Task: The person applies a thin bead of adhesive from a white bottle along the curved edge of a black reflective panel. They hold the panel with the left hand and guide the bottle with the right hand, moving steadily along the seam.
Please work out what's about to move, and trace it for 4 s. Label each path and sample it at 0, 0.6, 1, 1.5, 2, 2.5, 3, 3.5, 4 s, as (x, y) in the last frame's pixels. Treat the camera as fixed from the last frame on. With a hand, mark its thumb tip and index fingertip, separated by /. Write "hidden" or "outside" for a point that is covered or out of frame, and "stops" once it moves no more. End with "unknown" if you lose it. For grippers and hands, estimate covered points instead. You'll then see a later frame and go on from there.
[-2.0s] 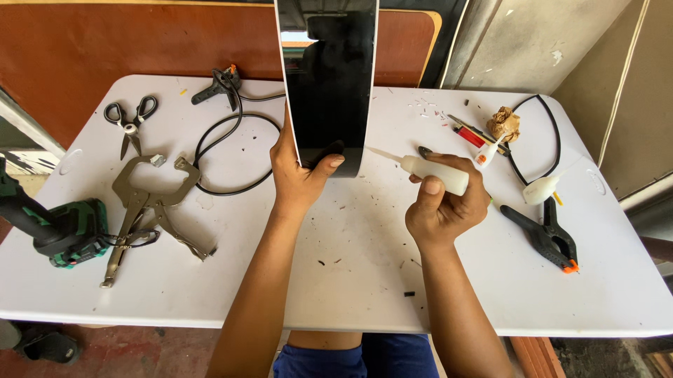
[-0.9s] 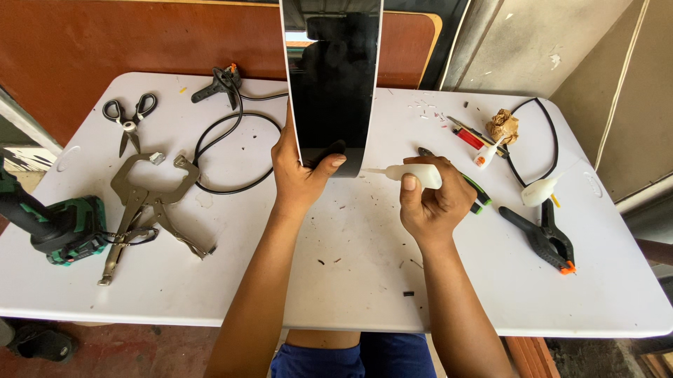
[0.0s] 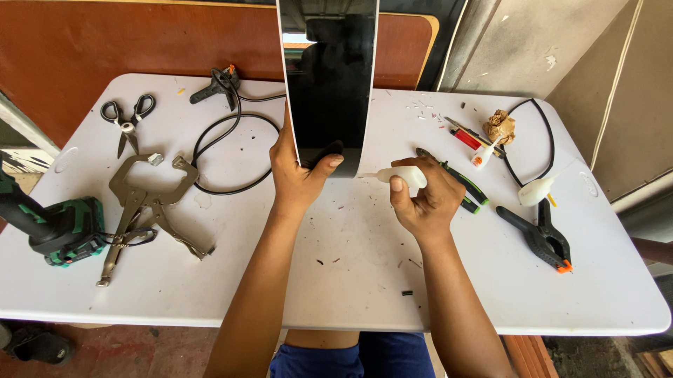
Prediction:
black reflective panel with white rim: (328, 82) (324, 84) (329, 85) (330, 82) (337, 72) (359, 62) (357, 61) (364, 69) (360, 72)
white glue bottle with thin nozzle: (403, 176) (433, 139) (384, 152) (386, 157) (400, 163) (407, 159) (410, 155) (413, 163) (424, 151)
left hand: (342, 159)/(288, 97) (338, 163)/(288, 101) (354, 171)/(292, 96) (329, 163)/(308, 107) (320, 110)/(313, 71) (324, 78)/(328, 47) (350, 159)/(306, 89) (358, 166)/(311, 101) (361, 148)/(309, 85)
right hand: (395, 177)/(397, 171) (423, 142)/(436, 132) (384, 152)/(367, 152) (390, 155)/(375, 165) (410, 162)/(380, 169) (422, 158)/(386, 167) (422, 154)/(390, 159) (423, 165)/(395, 166) (425, 156)/(410, 144)

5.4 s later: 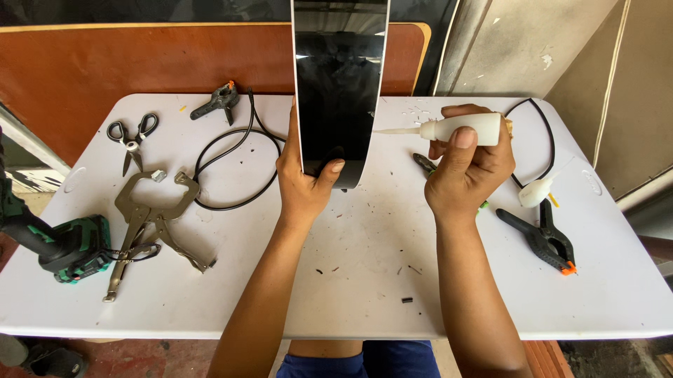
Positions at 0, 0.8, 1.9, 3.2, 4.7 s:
white glue bottle with thin nozzle: (463, 129) (467, 131) (453, 140) (428, 160) (390, 155)
left hand: (342, 159)/(291, 100) (343, 162)/(294, 103) (343, 163)/(293, 103) (342, 162)/(294, 104) (359, 187)/(290, 108)
right hand: (466, 127)/(456, 122) (469, 131)/(454, 125) (453, 138)/(438, 132) (421, 161)/(413, 156) (389, 160)/(373, 160)

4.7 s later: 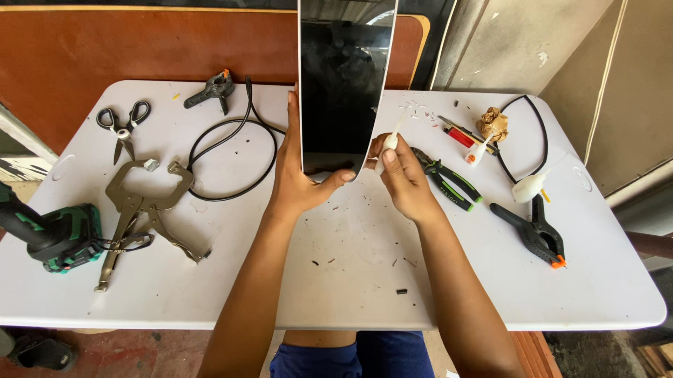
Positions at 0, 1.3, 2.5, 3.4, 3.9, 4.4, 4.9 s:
black reflective panel with white rim: (343, 84) (330, 78) (327, 84) (327, 85) stops
white glue bottle with thin nozzle: (388, 147) (406, 144) (412, 176) (426, 163) (391, 153) (375, 162) (370, 159)
left hand: (356, 178)/(288, 97) (332, 163)/(282, 108) stops
right hand: (387, 152)/(370, 152) (404, 144)/(402, 115) (405, 170)/(395, 167) (426, 161)/(408, 155) (371, 160)/(375, 157) (351, 173)/(365, 170) (345, 173)/(360, 169)

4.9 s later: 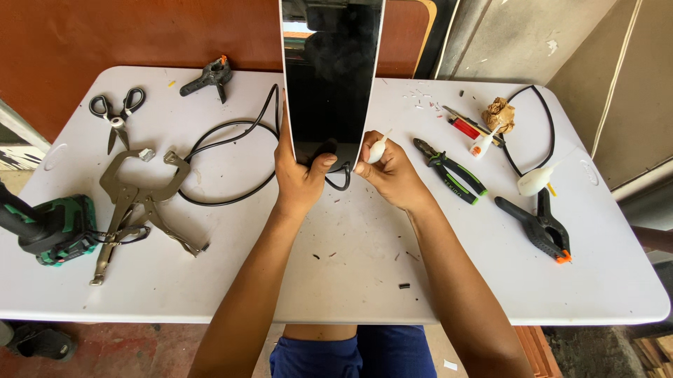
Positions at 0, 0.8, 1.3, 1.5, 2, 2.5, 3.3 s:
black reflective panel with white rim: (330, 75) (333, 72) (325, 70) (325, 70) (329, 60) (327, 53) (333, 54)
white glue bottle with thin nozzle: (376, 150) (378, 155) (377, 161) (376, 161) (388, 147) (386, 147) (404, 150)
left hand: (335, 155)/(285, 97) (328, 178)/(280, 102) (302, 169)/(284, 110) (300, 169)/(284, 111) (322, 173)/(292, 112) (325, 175)/(292, 116) (328, 176)/(289, 111)
right hand: (350, 165)/(366, 161) (359, 165)/(367, 164) (358, 170)/(366, 171) (357, 169)/(365, 170) (379, 141)/(369, 151) (376, 153)/(385, 152) (397, 159)/(408, 150)

